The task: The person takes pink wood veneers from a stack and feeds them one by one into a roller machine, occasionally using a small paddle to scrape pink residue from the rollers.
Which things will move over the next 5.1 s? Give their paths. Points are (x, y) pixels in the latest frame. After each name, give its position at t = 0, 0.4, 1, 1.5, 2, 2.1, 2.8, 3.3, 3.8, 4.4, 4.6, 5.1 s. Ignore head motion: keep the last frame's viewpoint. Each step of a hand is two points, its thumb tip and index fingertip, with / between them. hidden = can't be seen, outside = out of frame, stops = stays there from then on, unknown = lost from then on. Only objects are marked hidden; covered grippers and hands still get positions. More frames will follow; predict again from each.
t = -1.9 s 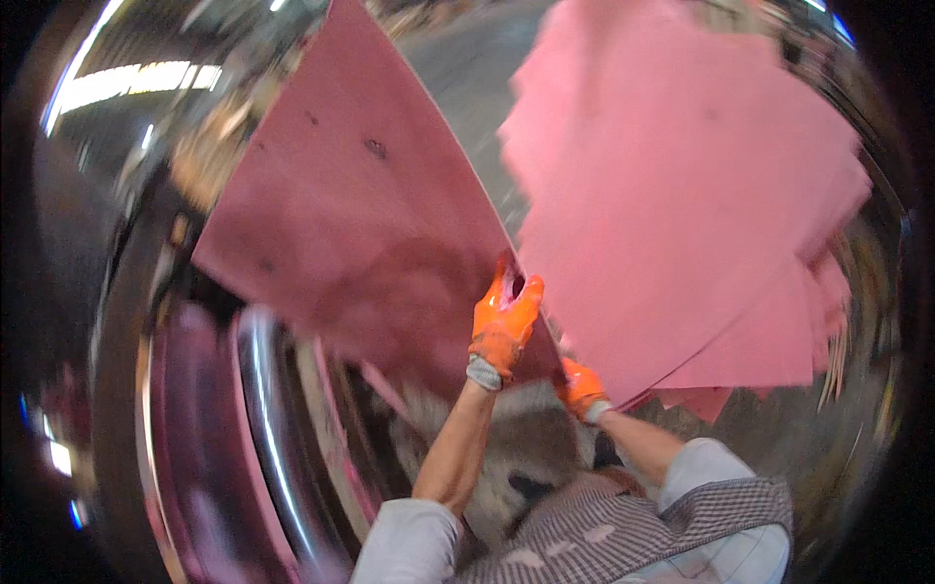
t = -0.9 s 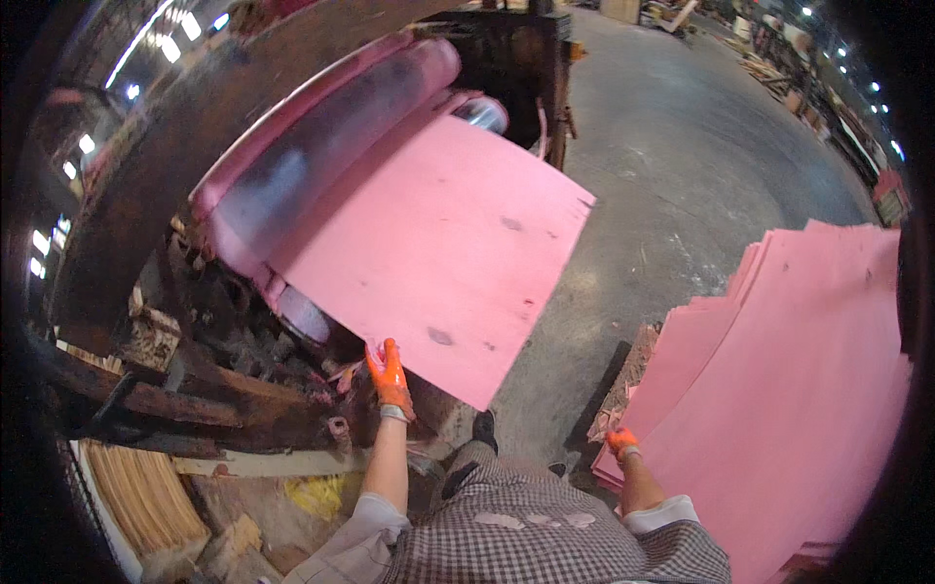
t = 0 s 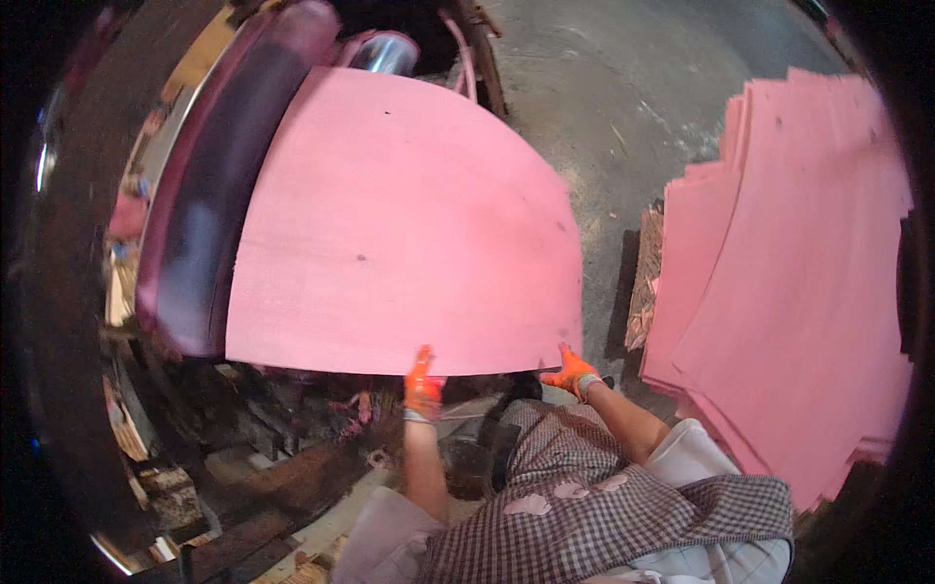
pink veneer sheet: (409, 234) (824, 169) (828, 308) (800, 281) (800, 281) (800, 281) (800, 281) hidden hidden hidden hidden hidden
pink veneer sheet: hidden hidden (413, 259) (372, 240) (364, 253) (370, 256) (585, 81) (835, 264) (821, 249) stops
pink veneer sheet: hidden hidden hidden hidden hidden hidden hidden (471, 171) (378, 223) (356, 220) (375, 219) (571, 149)
left hand: (426, 354)/(426, 345) (790, 290)/(795, 256) (628, 305)/(622, 289) (379, 387)/(380, 367) (352, 375)/(360, 371) (344, 363)/(353, 358) (695, 240)/(680, 238) (752, 313)/(762, 278) (441, 329)/(415, 318) (322, 328)/(331, 318) (354, 330)/(366, 315) (603, 233)/(598, 215)
right hand: (544, 377)/(566, 343) (622, 302)/(628, 291) (703, 377)/(695, 379) (629, 321)/(632, 316) (595, 337)/(602, 331) (598, 343)/(607, 332) (585, 340)/(607, 314) (868, 295)/(880, 286) (671, 336)/(679, 318) (590, 320)/(598, 312) (565, 334)/(576, 318) (546, 325)/(573, 297)

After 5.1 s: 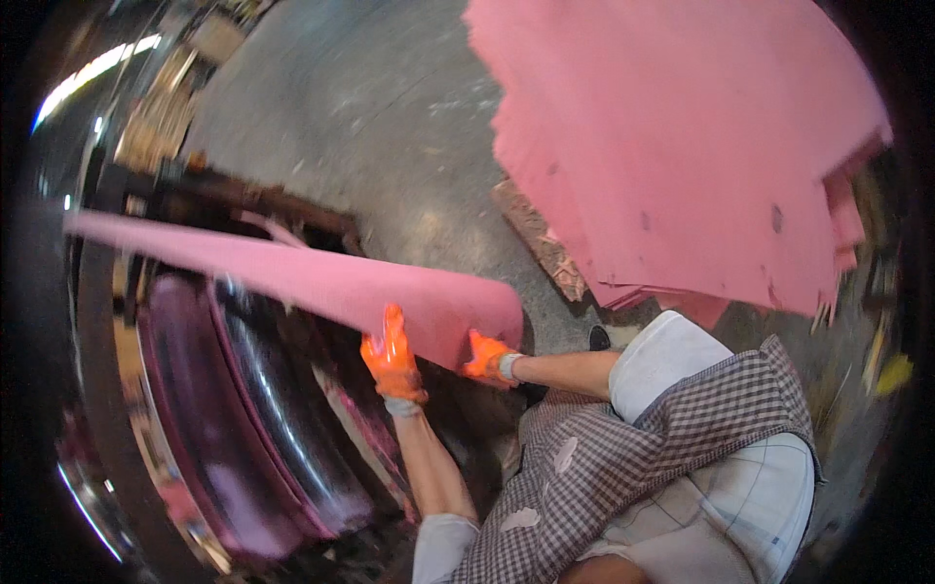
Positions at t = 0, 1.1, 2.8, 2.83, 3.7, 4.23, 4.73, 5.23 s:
pink veneer sheet: (343, 289) (679, 122) hidden hidden hidden hidden hidden hidden
pink veneer sheet: hidden (321, 352) (791, 133) (788, 123) (684, 181) (684, 181) (684, 181) hidden
pink veneer sheet: hidden hidden (235, 413) (235, 413) (231, 437) (233, 373) (769, 100) (762, 191)
pink veneer sheet: hidden hidden hidden hidden hidden hidden (341, 467) (297, 340)
left hand: (399, 319)/(393, 308) (376, 477)/(369, 477) (598, 283)/(577, 237) (557, 294)/(538, 254) (333, 461)/(339, 464) (393, 398)/(381, 385) (755, 263)/(751, 200) (387, 395)/(360, 381)
right hand: (462, 373)/(471, 336) (595, 299)/(599, 293) (777, 118)/(786, 93) (777, 132)/(784, 113) (523, 360)/(530, 345) (478, 391)/(492, 349) (605, 303)/(604, 287) (650, 362)/(648, 355)

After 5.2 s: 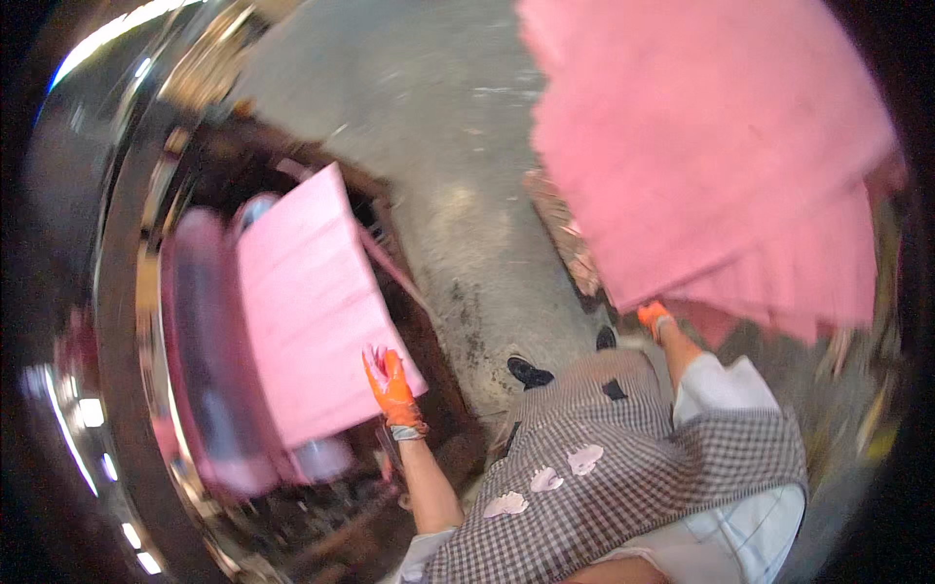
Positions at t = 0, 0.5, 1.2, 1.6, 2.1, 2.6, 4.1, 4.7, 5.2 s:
pink veneer sheet: (716, 146) (612, 160) (612, 160) hidden hidden hidden hidden hidden hidden
pink veneer sheet: (314, 307) (299, 349) (260, 210) outside (722, 117) (631, 83) hidden hidden hidden
pink veneer sheet with knots: hidden hidden hidden (190, 307) (190, 307) (216, 406) (766, 139) (681, 137) (681, 137)
pink veneer sheet with knots: hidden hidden hidden hidden hidden hidden (312, 308) (293, 329) (323, 320)
left hand: (391, 356)/(370, 347) (357, 431)/(364, 432) (447, 286)/(437, 261) (709, 248)/(716, 185) (401, 340)/(384, 329) (349, 425)/(352, 430) (578, 212)/(561, 163) (270, 404)/(254, 409) (352, 421)/(363, 405)
right hand: (643, 325)/(641, 318) (503, 320)/(509, 303) (520, 314)/(527, 281) (812, 88)/(829, 81) (653, 180)/(663, 174) (521, 320)/(525, 307) (692, 302)/(690, 309) (557, 277)/(565, 276) (503, 335)/(512, 313)

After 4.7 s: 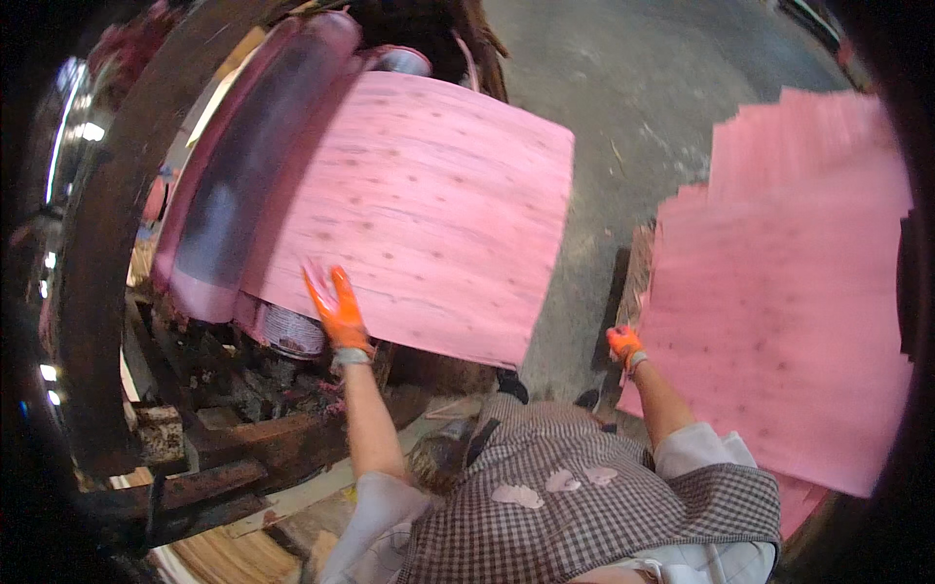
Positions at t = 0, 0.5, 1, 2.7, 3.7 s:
pink veneer sheet with knots: (416, 219) (414, 222) (572, 71) (785, 295) (785, 295)
thin pink veneer strip: (469, 61) (469, 61) (469, 61) (469, 61) (551, 62)
left hand: (330, 267)/(304, 260) (367, 324)/(383, 315) (654, 255)/(649, 245) (444, 263)/(429, 256) (449, 232)/(436, 233)
right hand: (612, 329)/(615, 332) (547, 343)/(561, 331) (590, 315)/(579, 306) (540, 233)/(545, 232) (543, 92)/(550, 101)

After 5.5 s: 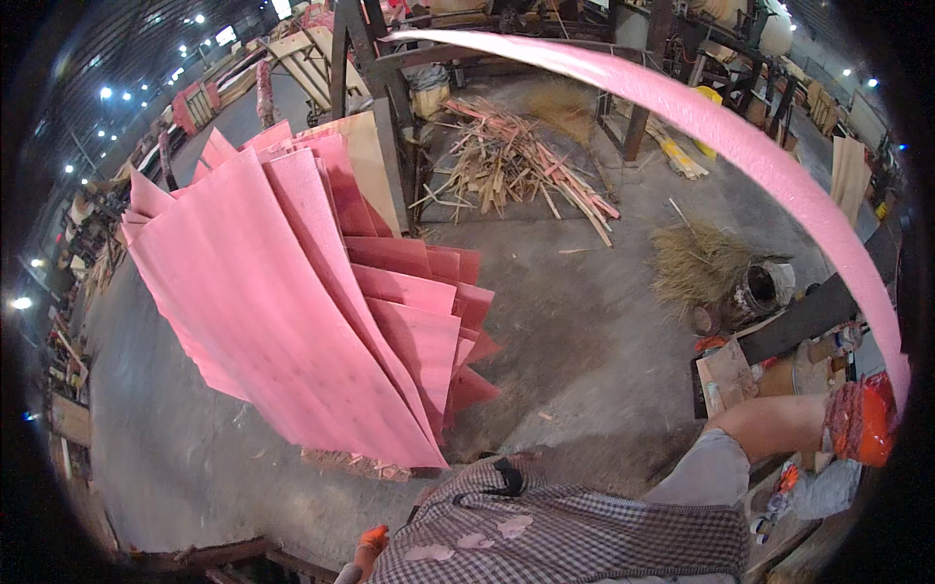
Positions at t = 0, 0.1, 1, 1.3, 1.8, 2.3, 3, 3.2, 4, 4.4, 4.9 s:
left hand: (386, 520)/(388, 523) (385, 520)/(388, 524) outside outside outside outside outside outside outside outside outside

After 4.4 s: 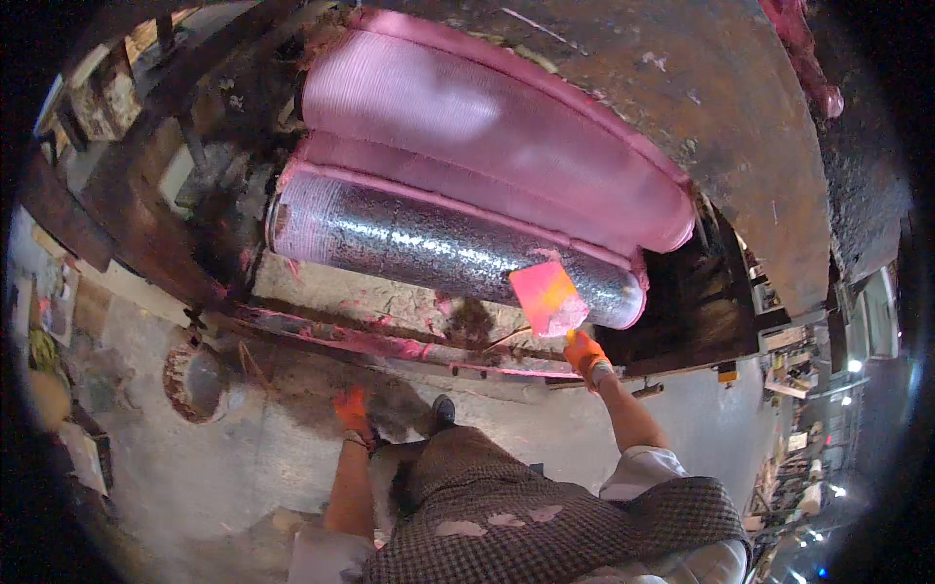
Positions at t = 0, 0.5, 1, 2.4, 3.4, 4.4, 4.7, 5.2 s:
small orange paddle with yellow handle: (551, 302) (698, 216) (678, 146) (724, 199) (546, 140) (677, 202) (625, 170) (510, 170)
left hand: (359, 393)/(351, 381) (337, 338)/(329, 343) (341, 347)/(331, 363) (349, 367)/(345, 376) (341, 381)/(336, 391) (343, 381)/(337, 395) (342, 382)/(335, 394) (340, 384)/(336, 387)
right hand: (571, 347)/(575, 341) (708, 254)/(714, 250) (687, 183)/(686, 175) (734, 241)/(737, 231) (571, 180)/(567, 167) (688, 230)/(689, 224) (628, 190)/(627, 183) (561, 225)/(554, 212)

